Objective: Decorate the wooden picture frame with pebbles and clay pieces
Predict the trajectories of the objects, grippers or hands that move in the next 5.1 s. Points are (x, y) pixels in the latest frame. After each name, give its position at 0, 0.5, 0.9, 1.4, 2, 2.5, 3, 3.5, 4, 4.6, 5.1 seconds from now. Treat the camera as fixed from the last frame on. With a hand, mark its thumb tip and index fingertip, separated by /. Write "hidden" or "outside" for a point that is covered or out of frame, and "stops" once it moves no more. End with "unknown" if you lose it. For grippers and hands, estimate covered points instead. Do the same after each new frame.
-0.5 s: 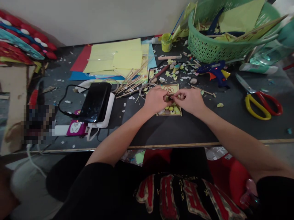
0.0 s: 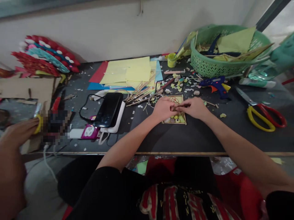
dark grey-brown pebble: (175, 108) (180, 98) (182, 96) (181, 101) (182, 103) (182, 104) (182, 104) (181, 103) (181, 105) (181, 104) (182, 100)
left hand: (179, 111)/(171, 112) (181, 102)/(178, 96) (180, 102)/(177, 95) (178, 101)/(170, 99) (180, 104)/(173, 103) (179, 105)/(176, 104) (179, 104)/(175, 103) (179, 104)/(176, 103) (179, 105)/(176, 101) (178, 104)/(177, 100) (181, 106)/(178, 103)
right hand: (177, 107)/(178, 107) (181, 102)/(175, 94) (183, 98)/(179, 93) (180, 107)/(184, 101) (181, 109)/(182, 102) (180, 110)/(181, 103) (180, 109)/(181, 103) (179, 109)/(180, 102) (179, 110)/(180, 104) (179, 109)/(181, 103) (181, 103)/(182, 99)

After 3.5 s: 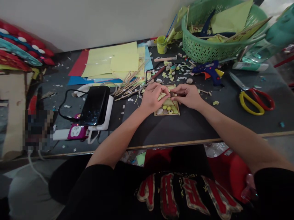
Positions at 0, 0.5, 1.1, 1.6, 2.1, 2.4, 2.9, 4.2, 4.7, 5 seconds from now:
left hand: (170, 95)/(167, 94) (170, 96)/(167, 93) (170, 95)/(168, 92) (173, 98)/(169, 95) (171, 97)/(167, 85) (170, 97)/(171, 92) (170, 96)/(169, 92) (170, 97)/(168, 90) (168, 93)/(170, 88) (168, 93)/(167, 93)
right hand: (171, 100)/(172, 94) (170, 102)/(171, 95) (171, 101)/(172, 95) (172, 94)/(173, 90) (174, 91)/(167, 90) (171, 96)/(166, 91) (170, 96)/(166, 91) (170, 96)/(166, 90) (170, 97)/(166, 90) (169, 100)/(166, 92)

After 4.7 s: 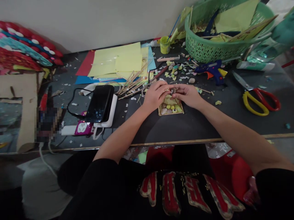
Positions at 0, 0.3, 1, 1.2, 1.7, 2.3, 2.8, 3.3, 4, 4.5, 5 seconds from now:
dark grey-brown pebble: (173, 91) (173, 92) (174, 93) (174, 94) (173, 89) (173, 93) (173, 92) (176, 93) (173, 102) (173, 104) (173, 106)
left hand: (170, 92)/(172, 87) (170, 93)/(169, 92) (170, 95)/(171, 92) (168, 94)/(169, 94) (167, 92)/(169, 90) (168, 95)/(170, 94) (168, 94)/(168, 94) (157, 83)/(156, 75) (165, 92)/(164, 92) stops
right hand: (171, 96)/(168, 89) (171, 99)/(168, 92) (171, 101)/(169, 92) (171, 102)/(169, 93) (173, 94)/(172, 89) (172, 99)/(169, 94) (172, 96)/(168, 93) (176, 99)/(173, 91) (175, 105)/(171, 103) (175, 106)/(170, 105) (173, 107)/(172, 109)

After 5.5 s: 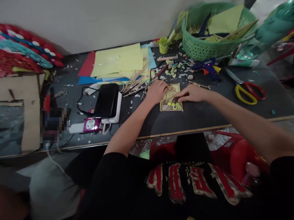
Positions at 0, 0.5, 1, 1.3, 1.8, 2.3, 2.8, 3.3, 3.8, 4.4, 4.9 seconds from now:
left hand: (166, 89)/(166, 89) (162, 86)/(162, 86) (159, 85)/(159, 82) (160, 85)/(159, 84) (160, 85)/(159, 84) (160, 85)/(159, 83) (160, 84)/(160, 86) (153, 79)/(155, 80) (156, 82)/(158, 81) (156, 81)/(159, 81) (153, 81)/(157, 80)
right hand: (178, 102)/(173, 99) (171, 90)/(169, 89) (152, 99)/(153, 78) (160, 96)/(161, 71) (154, 114)/(150, 94) (159, 112)/(157, 89) (159, 113)/(156, 92) (160, 108)/(155, 94) (165, 108)/(161, 96) (170, 87)/(170, 67) (163, 89)/(163, 71)

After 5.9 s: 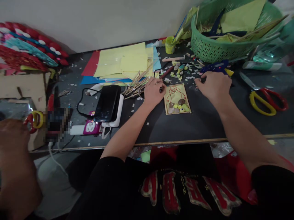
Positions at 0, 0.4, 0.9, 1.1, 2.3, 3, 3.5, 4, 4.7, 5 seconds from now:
small yellow pebble: hidden hidden hidden hidden (173, 86) (176, 101) (177, 101) (177, 101) (176, 103) (176, 105)
left hand: (164, 89)/(165, 89) (160, 86)/(163, 86) (154, 78)/(156, 72) (169, 75)/(171, 73) (173, 87)/(173, 86) (176, 100)/(177, 98) (175, 101)/(177, 98) (176, 101)/(177, 101) (173, 102)/(174, 104) (176, 101)/(177, 101)
right hand: (194, 79)/(200, 78) (194, 82)/(199, 79) (181, 85)/(185, 89) (180, 86)/(182, 91) (176, 89)/(173, 81) (189, 78)/(185, 71) (187, 78)/(183, 75) (187, 79)/(183, 76) (183, 84)/(179, 81) (182, 85)/(178, 83)

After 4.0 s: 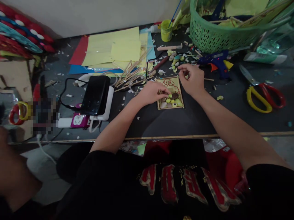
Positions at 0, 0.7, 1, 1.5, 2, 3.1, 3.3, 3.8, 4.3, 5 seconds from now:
left hand: (169, 96)/(170, 95) (166, 97)/(167, 99) (168, 95)/(170, 96) (172, 100)/(171, 101) (162, 91)/(160, 89) (161, 82)/(163, 83) (163, 83)/(162, 84) (157, 80)/(158, 77) (158, 83)/(163, 82) (158, 78)/(157, 72)
right hand: (182, 72)/(178, 69) (178, 77)/(174, 74) (176, 78)/(173, 76) (175, 79)/(172, 78) (177, 78)/(175, 78) (171, 98)/(173, 100) (171, 100)/(174, 97) (149, 91)/(149, 72) (161, 79)/(153, 68) (176, 85)/(168, 77)

